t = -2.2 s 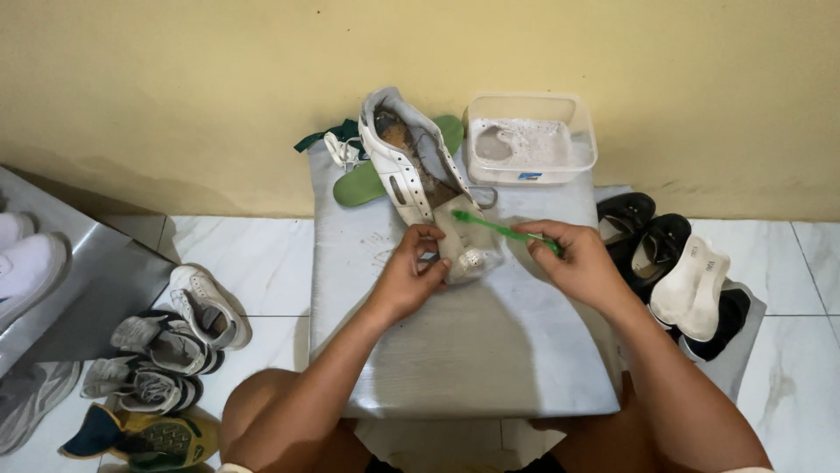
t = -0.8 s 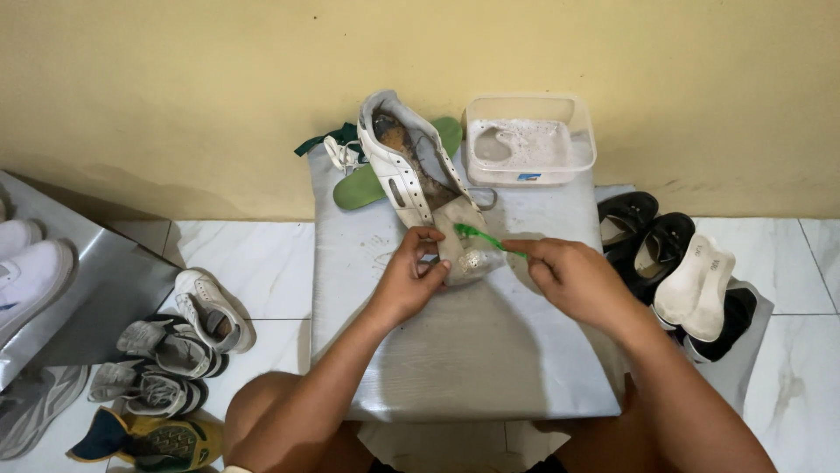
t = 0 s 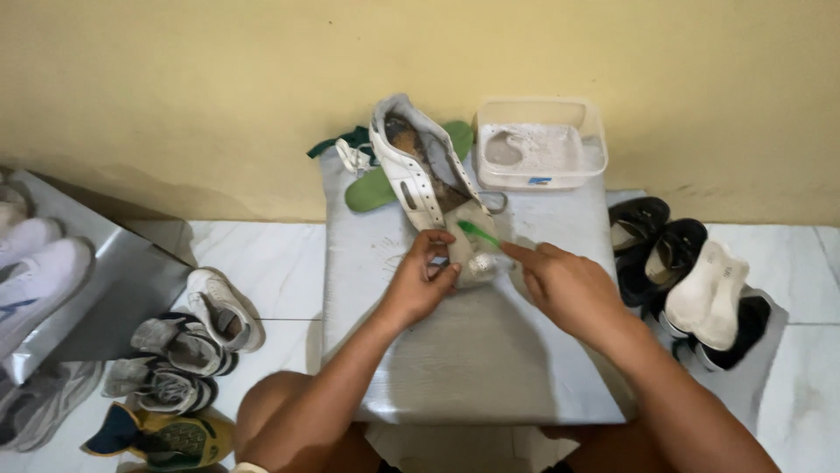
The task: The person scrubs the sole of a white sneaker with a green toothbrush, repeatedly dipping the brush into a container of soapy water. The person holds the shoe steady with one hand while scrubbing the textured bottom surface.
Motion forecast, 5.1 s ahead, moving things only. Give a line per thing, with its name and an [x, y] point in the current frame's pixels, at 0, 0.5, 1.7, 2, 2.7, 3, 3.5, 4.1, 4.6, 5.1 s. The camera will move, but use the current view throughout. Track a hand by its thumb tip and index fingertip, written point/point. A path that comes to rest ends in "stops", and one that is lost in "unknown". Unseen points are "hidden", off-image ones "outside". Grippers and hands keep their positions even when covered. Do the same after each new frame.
green toothbrush: [500, 244] [487, 228] [488, 214] [509, 229] [498, 214] [523, 238] [501, 217] [530, 243] [494, 225] [523, 253]
right hand: [530, 271]/[508, 251] [519, 260]/[494, 236] [520, 245]/[496, 220] [539, 254]/[516, 235] [528, 242]/[506, 221] [558, 260]/[534, 242] [531, 246]/[508, 222] [567, 262]/[539, 242] [521, 246]/[500, 224] [559, 270]/[533, 258]

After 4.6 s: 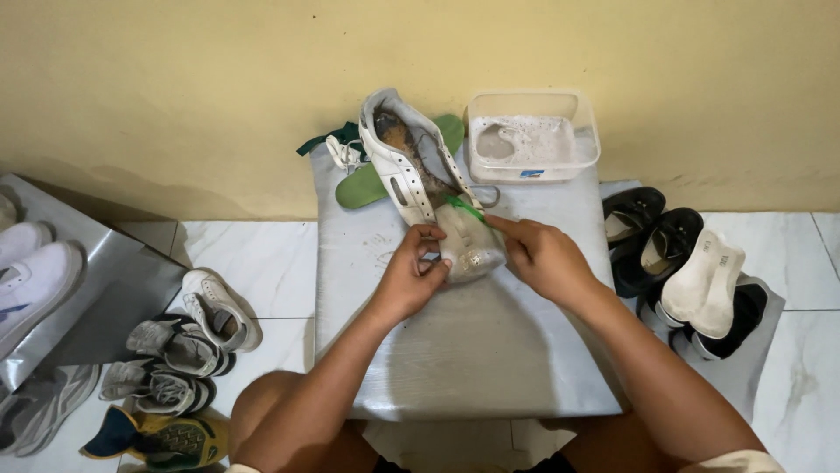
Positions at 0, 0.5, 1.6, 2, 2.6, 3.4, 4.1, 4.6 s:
green toothbrush: [484, 221] [513, 249] [513, 257] [490, 242] [491, 238] [489, 238] [492, 241] [506, 244]
right hand: [512, 242]/[491, 220] [549, 265]/[524, 254] [549, 272]/[522, 258] [520, 263]/[497, 245] [522, 263]/[498, 246] [517, 262]/[493, 243] [519, 261]/[496, 242] [533, 260]/[508, 246]

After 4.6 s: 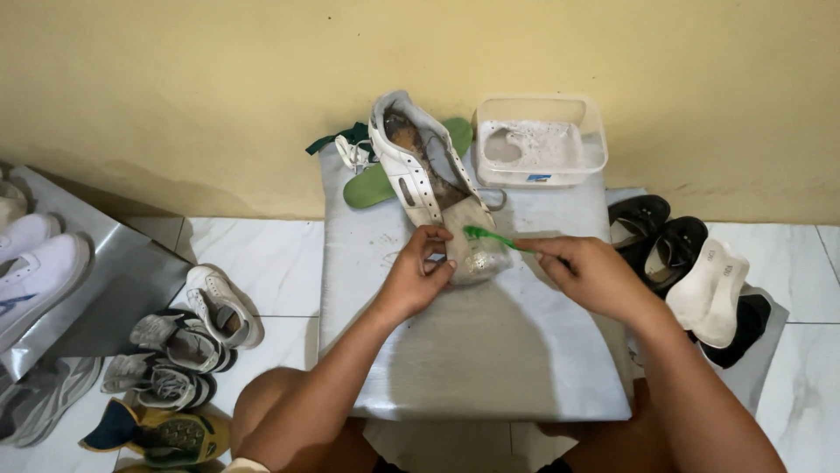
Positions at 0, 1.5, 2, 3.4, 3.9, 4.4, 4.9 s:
green toothbrush: [513, 244] [523, 235] [556, 269] [541, 253] [552, 269] [537, 156] [515, 158]
right hand: [539, 261]/[515, 247] [550, 253]/[526, 237] [584, 273]/[558, 268] [570, 267]/[547, 254] [580, 273]/[555, 263] [553, 171]/[545, 157] [526, 153]/[532, 157]

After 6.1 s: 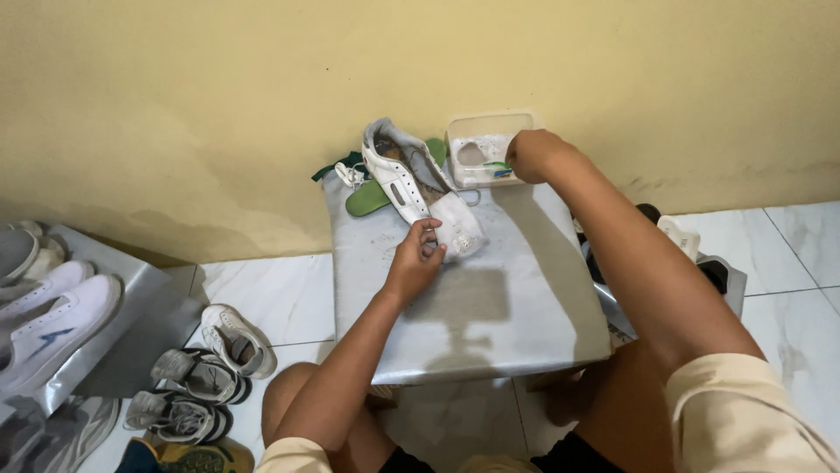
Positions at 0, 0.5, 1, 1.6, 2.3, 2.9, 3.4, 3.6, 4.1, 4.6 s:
green toothbrush: [505, 164] [514, 150] [505, 165] [494, 159] [515, 182] [507, 212] [499, 232] [496, 229] [497, 233] [489, 216]
left hand: [439, 247]/[437, 226] [439, 250]/[436, 225] [441, 249]/[439, 224] [441, 249]/[438, 224] [445, 250]/[439, 221] [436, 242]/[412, 224] [455, 229]/[452, 237] [457, 235]/[453, 239] stops
right hand: [516, 164]/[511, 161] [524, 146]/[522, 144] [515, 163]/[511, 163] [505, 159]/[499, 158] [539, 188]/[528, 183] [521, 217]/[510, 206] [504, 227]/[504, 226] [500, 226]/[500, 225] [499, 229]/[500, 228] [490, 212]/[491, 213]

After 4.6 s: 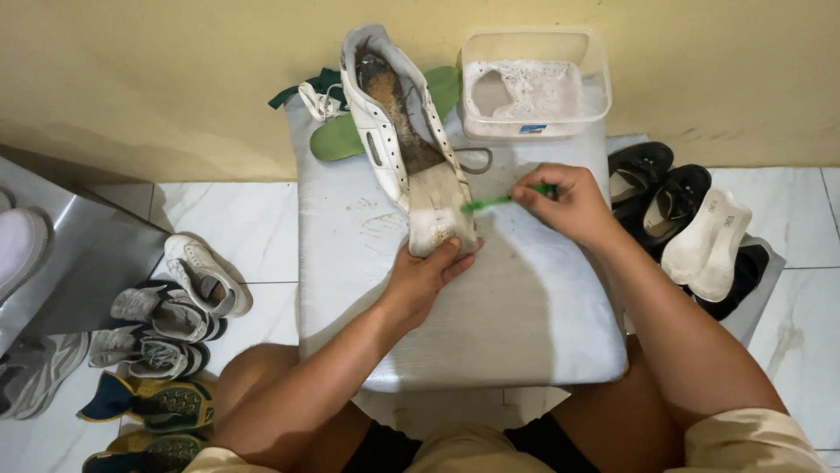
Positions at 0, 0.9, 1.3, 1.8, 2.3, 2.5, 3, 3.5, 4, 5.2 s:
green toothbrush: [509, 198] [518, 226] [503, 192] [507, 213] [514, 228] [507, 209] [503, 221] [491, 222] [467, 244] [466, 270]
left hand: [462, 235]/[453, 224] [460, 233]/[448, 221] [461, 235]/[445, 222] [462, 240]/[444, 222] [461, 241]/[445, 220] [462, 244]/[446, 221] [463, 248]/[449, 222] [466, 259]/[456, 226] [441, 250]/[443, 224] [410, 224]/[444, 221]
right hand: [511, 194]/[513, 196] [520, 219]/[522, 218] [509, 184]/[512, 185] [513, 202]/[518, 204] [516, 216]/[522, 218] [512, 201]/[517, 201] [506, 212]/[511, 212] [494, 216]/[500, 212] [479, 240]/[480, 236] [476, 272]/[481, 268]

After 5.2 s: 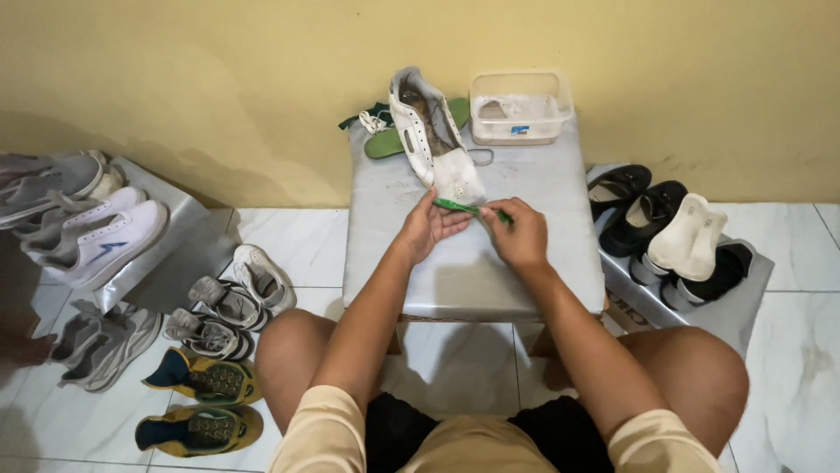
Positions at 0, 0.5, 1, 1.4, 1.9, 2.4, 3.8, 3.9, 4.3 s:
green toothbrush: [472, 210] [505, 208] [486, 204] [482, 197] [509, 193] [517, 187] [496, 180] [488, 186] [513, 173]
left hand: [432, 186]/[459, 194] [436, 191]/[457, 195] [436, 192]/[460, 198] [437, 193]/[460, 199] [436, 193]/[453, 196] [442, 193]/[462, 202] [440, 183]/[471, 197] [445, 182]/[475, 194] [447, 177]/[477, 197]
right hand: [480, 210]/[483, 209] [516, 207]/[517, 206] [495, 204]/[496, 202] [493, 194]/[494, 193] [517, 190]/[520, 186] [527, 186]/[528, 184] [498, 176]/[503, 172] [491, 180]/[499, 177] [517, 168]/[522, 168]

